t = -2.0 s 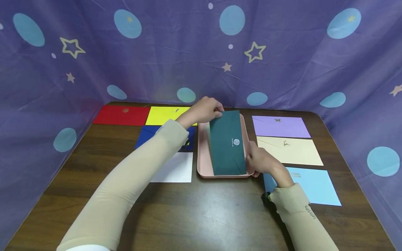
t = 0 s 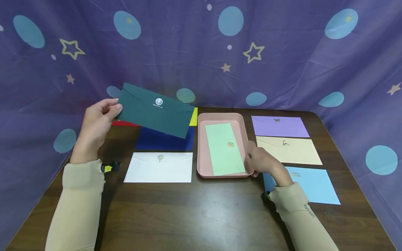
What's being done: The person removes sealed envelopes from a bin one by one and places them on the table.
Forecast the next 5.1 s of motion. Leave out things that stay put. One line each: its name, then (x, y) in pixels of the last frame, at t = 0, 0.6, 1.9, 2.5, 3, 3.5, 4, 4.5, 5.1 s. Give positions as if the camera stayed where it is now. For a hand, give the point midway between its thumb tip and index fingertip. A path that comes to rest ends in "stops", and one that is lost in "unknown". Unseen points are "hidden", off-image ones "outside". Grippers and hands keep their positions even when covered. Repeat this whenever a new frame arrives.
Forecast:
dark green envelope: (155, 111) (130, 113) (103, 125) (105, 130) (111, 134) (112, 136) stops
left hand: (117, 103) (93, 108) (61, 117) (65, 123) (78, 132) (85, 136) (86, 139) (87, 139) (92, 124)

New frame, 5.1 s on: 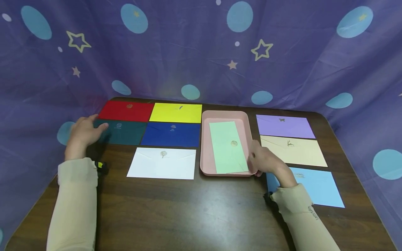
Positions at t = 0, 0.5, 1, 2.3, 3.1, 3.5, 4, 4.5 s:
light green envelope: (229, 147) (229, 147) (229, 147) (229, 147) (230, 145) (232, 142) (231, 140) (226, 138)
left hand: (97, 118) (155, 102) (215, 122) (217, 122) (216, 119) (223, 114) (223, 111) (216, 110)

